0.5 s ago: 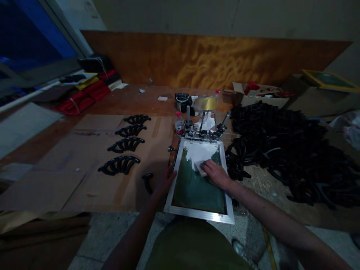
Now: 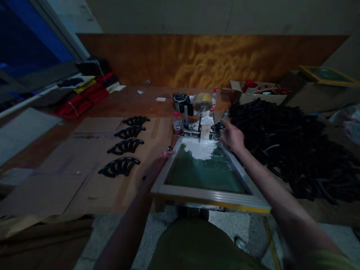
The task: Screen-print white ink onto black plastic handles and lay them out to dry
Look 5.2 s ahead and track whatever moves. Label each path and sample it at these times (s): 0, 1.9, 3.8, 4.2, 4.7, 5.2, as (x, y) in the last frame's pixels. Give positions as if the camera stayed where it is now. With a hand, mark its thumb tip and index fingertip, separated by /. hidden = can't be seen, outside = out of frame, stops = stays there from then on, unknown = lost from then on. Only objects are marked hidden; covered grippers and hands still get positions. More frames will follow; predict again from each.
aluminium screen-printing frame: (206, 170) (203, 176) (212, 141) (212, 141) (212, 141) (203, 173)
black plastic handle: hidden hidden (202, 160) (186, 167) (163, 176) (138, 187)
black plastic handle: hidden hidden hidden (229, 163) (210, 159) hidden
left hand: (167, 152)/(174, 154) (171, 164)/(175, 161) unknown
right hand: (221, 132)/(221, 124) (227, 151)/(224, 145) (205, 166)/(204, 162) (232, 173)/(226, 169) (216, 162)/(211, 159) (227, 151)/(222, 148)

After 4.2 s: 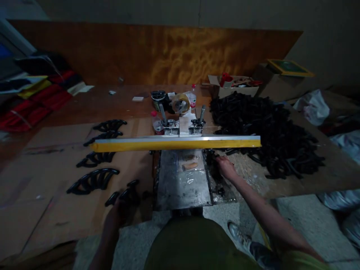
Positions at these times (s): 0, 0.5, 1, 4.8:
aluminium screen-printing frame: (178, 143) (178, 143) (188, 172) (188, 176)
black plastic handle: (166, 171) (141, 185) (111, 203) hidden
black plastic handle: (213, 157) (193, 157) hidden hidden
right hand: (216, 167)/(211, 164) (200, 159)/(195, 157) (209, 146)/(204, 144) unknown

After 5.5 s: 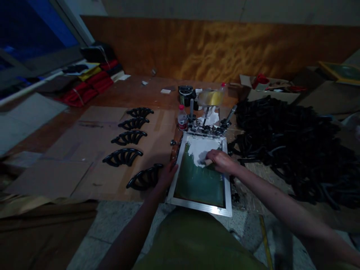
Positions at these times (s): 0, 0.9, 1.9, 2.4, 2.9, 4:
aluminium screen-printing frame: (201, 173) (216, 151) (214, 122) stops
small wooden squeegee: (207, 159) (210, 124) stops
nested bunch of black handles: (145, 178) (145, 178) (133, 183) (132, 181) (126, 180) (112, 169)
nested bunch of black handles: (122, 157) (122, 157) (122, 157) (122, 157) (122, 157) (119, 150)
left hand: (178, 165)/(178, 159) (168, 130)/(179, 135) unknown
right hand: (211, 162)/(206, 162) (233, 140)/(232, 137) (152, 180)/(154, 173) (150, 184)/(149, 181) (168, 173)/(165, 172) (172, 170)/(171, 168)

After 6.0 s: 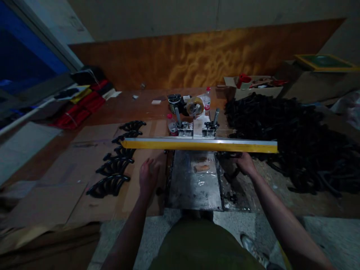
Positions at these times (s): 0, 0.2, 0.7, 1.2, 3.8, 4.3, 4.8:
aluminium screen-printing frame: (200, 145) (202, 142) (199, 161) (197, 177) (212, 141) (197, 179) (195, 178)
small wooden squeegee: (197, 128) (197, 128) (197, 128) (201, 144) (179, 136) (179, 136) (186, 164)
black plastic handle: (228, 156) (199, 162) hidden hidden (153, 180) stops
left hand: (158, 165)/(154, 160) (153, 143)/(153, 142) unknown
right hand: (229, 158)/(228, 152) (204, 165)/(199, 162) (221, 150)/(220, 145) (201, 148)/(200, 147) (201, 165)/(196, 161) (220, 148)/(215, 143) (199, 162)/(197, 163)

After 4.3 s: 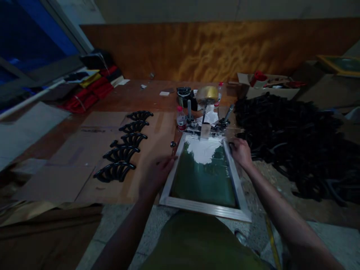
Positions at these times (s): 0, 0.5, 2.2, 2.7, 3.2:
aluminium screen-printing frame: (204, 174) (202, 173) (219, 137) (219, 137) (204, 174)
small wooden squeegee: (205, 131) (201, 158) (209, 126) stops
black plastic handle: hidden hidden (245, 160) (207, 158) hidden
left hand: (173, 159)/(176, 158) (178, 166)/(178, 161) unknown
right hand: (230, 146)/(225, 140) (208, 158)/(205, 158) (240, 163)/(242, 160) (213, 161)/(208, 158) (231, 143)/(227, 137)

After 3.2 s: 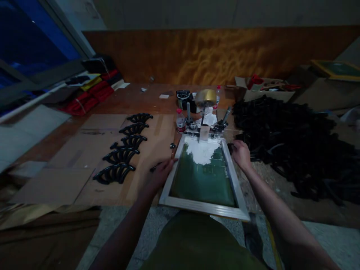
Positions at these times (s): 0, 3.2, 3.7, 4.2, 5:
aluminium screen-printing frame: (203, 174) (196, 147) (218, 138) (203, 173) (201, 175)
small wooden squeegee: (204, 133) (204, 133) (204, 133) (204, 133) (201, 155)
black plastic handle: hidden (253, 166) (202, 159) hidden hidden
right hand: (229, 144)/(225, 138) (251, 158)/(251, 154) (204, 164)/(198, 158) (233, 145)/(229, 142) (208, 160)/(203, 159)

